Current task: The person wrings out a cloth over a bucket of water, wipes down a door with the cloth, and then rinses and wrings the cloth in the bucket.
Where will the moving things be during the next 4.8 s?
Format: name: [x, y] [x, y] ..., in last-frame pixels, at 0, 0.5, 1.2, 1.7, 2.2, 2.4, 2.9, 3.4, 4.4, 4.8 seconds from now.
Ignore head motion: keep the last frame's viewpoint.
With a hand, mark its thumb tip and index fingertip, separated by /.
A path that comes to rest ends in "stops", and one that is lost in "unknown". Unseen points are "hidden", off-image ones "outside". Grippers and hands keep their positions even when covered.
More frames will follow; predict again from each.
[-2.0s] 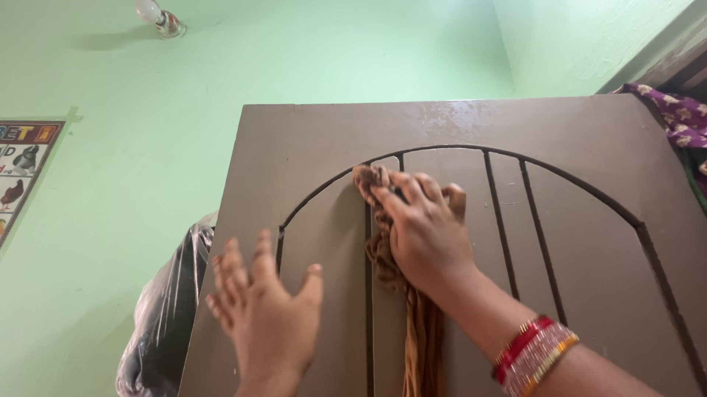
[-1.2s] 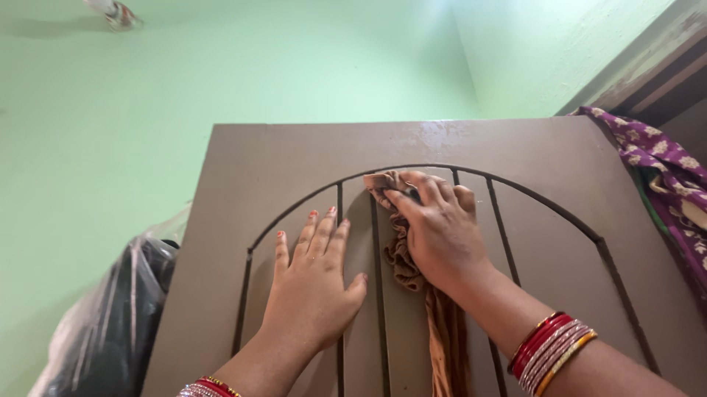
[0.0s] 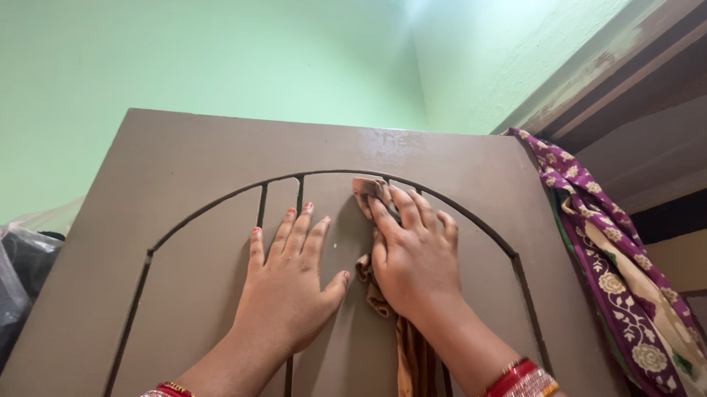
brown cloth: [376, 285] [378, 298] [393, 283] [407, 307] [425, 284] [439, 313] [443, 284] [465, 312] [543, 273] [543, 309]
left hand: [341, 275]/[323, 213] [363, 248]/[346, 198] [370, 256]/[361, 208] [377, 266]/[377, 223] [385, 264]/[380, 218] [404, 264]/[402, 216] [413, 274]/[410, 228] [425, 285]/[418, 233] [505, 297]/[487, 232] [500, 302]/[464, 245]
right hand: [378, 237]/[375, 195] [391, 264]/[390, 210] [410, 247]/[422, 214] [410, 252]/[415, 206] [438, 237]/[452, 204] [456, 279]/[478, 247] [445, 234]/[454, 198] [478, 261]/[498, 228] [515, 226]/[508, 193] [532, 271]/[535, 230]

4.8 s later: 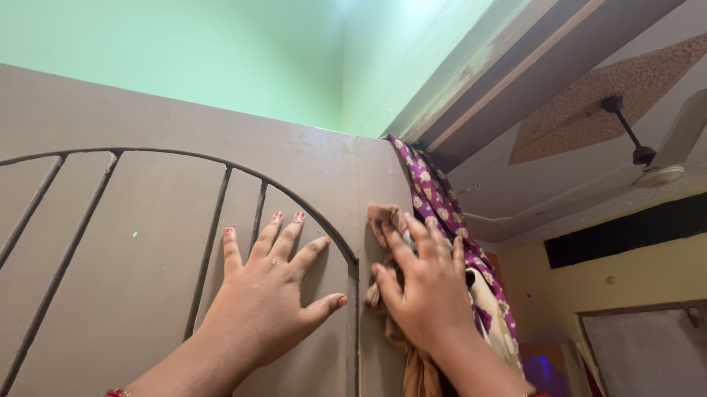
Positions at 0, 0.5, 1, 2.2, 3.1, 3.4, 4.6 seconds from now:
brown cloth: [384, 309] [371, 343] [368, 328] [365, 351] [366, 362] [367, 359] [359, 281]
left hand: [336, 299]/[319, 236] [337, 321]/[331, 243] [336, 317]/[331, 244] [329, 344]/[349, 273] [355, 304]/[337, 307] [378, 317]/[359, 318] [325, 300]/[315, 211]
right hand: [380, 268]/[394, 227] [370, 326]/[366, 276] [368, 283]/[368, 249] [389, 383]/[364, 343] [386, 346]/[398, 322] [409, 309]/[392, 314] [356, 249]/[374, 230]

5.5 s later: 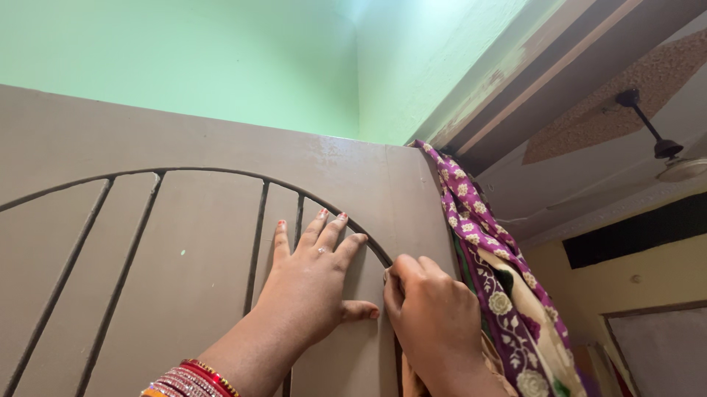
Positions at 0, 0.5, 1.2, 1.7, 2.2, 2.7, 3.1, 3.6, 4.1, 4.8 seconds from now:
brown cloth: [410, 369] [410, 366] [400, 395] outside outside outside outside outside outside outside
left hand: [374, 316]/[361, 231] [371, 321]/[358, 235] [376, 315]/[363, 234] [377, 315]/[362, 238] [381, 319]/[364, 240] [389, 357]/[365, 262] [386, 363]/[361, 261] [389, 366]/[362, 265] [390, 392]/[364, 292] outside/[370, 348]
right hand: [392, 276]/[400, 276] [392, 263]/[401, 269] [390, 304]/[392, 287] [401, 328]/[408, 311] [402, 329]/[407, 319] outside [405, 306]/[404, 290] [402, 388]/[401, 370] outside/[414, 389] outside

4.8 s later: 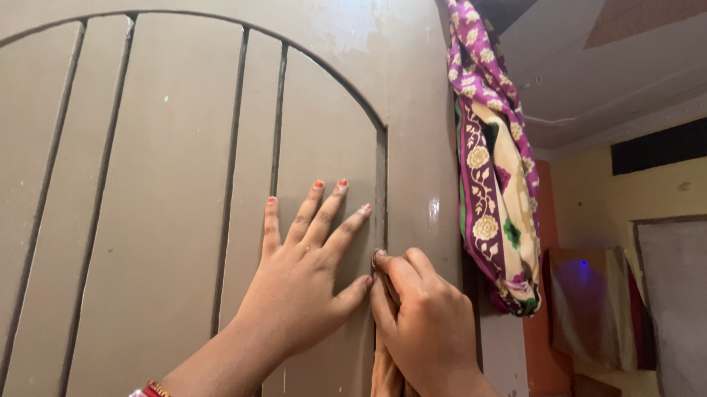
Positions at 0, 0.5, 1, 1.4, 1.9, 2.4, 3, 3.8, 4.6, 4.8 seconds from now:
brown cloth: [384, 358] outside [405, 367] [362, 279] [328, 207] [250, 163] [352, 179] [150, 154] [44, 207] [92, 212]
left hand: [364, 279]/[364, 203] [359, 307]/[362, 220] [389, 338]/[376, 234] [348, 222]/[360, 176] [284, 168]/[279, 90] [260, 111]/[222, 32] [236, 146]/[230, 99] [145, 120]/[139, 69] [79, 122]/[87, 85] [51, 127]/[88, 94]
right hand: [378, 279]/[380, 262] [378, 323]/[378, 305] [409, 256]/[398, 247] [367, 216]/[395, 178] [308, 251]/[344, 175] [238, 153]/[260, 95] [353, 191]/[368, 137] [148, 206]/[161, 142] [43, 225]/[34, 169] [66, 158]/[50, 124]

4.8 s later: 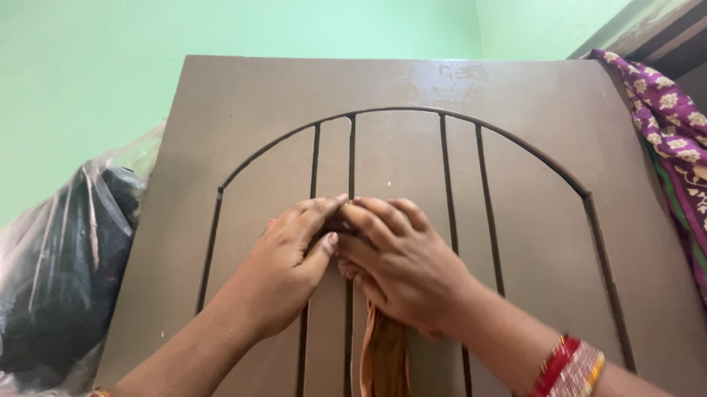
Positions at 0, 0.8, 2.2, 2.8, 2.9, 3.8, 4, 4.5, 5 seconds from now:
brown cloth: [378, 314] [380, 228] [228, 298] [122, 280] [103, 317] outside [224, 304] [214, 380] [288, 320]
left hand: [325, 240]/[332, 206] [330, 243]/[324, 212] [233, 236]/[220, 211] [110, 257]/[91, 212] [104, 276]/[88, 231] [119, 356]/[123, 294] [151, 354]/[146, 290] [214, 351]/[193, 302] [258, 354]/[231, 293]
right hand: [346, 267]/[335, 239] [399, 248]/[390, 215] [242, 320]/[225, 263] [133, 343]/[115, 275] outside/[84, 321] outside [231, 347]/[199, 291] outside [296, 381]/[282, 321]

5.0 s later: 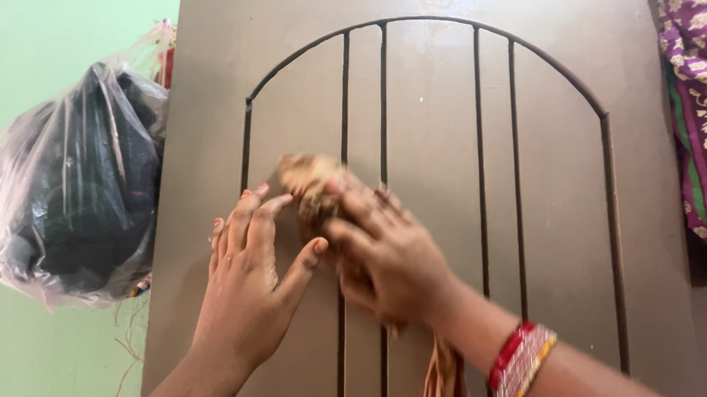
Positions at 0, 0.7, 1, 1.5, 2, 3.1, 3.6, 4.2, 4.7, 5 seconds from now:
brown cloth: [331, 221] [334, 384] [389, 291] [421, 251] [451, 281] [432, 373] [527, 214] [539, 339] [579, 283] [609, 225]
left hand: [317, 245]/[280, 198] [371, 240]/[336, 215] [376, 254]/[350, 216] [420, 217]/[355, 186] [469, 203]/[405, 176] [486, 250]/[441, 209] [499, 226]/[435, 201] [570, 254]/[516, 210] [619, 248]/[557, 199] [662, 235]/[609, 174]
right hand: [341, 267]/[327, 221] outside/[330, 383] [423, 325]/[387, 284] [446, 294]/[436, 248] [460, 314]/[441, 265] [452, 366]/[429, 334] [525, 213]/[533, 179] [540, 338]/[525, 302] [579, 280]/[561, 255] [608, 220]/[598, 180]

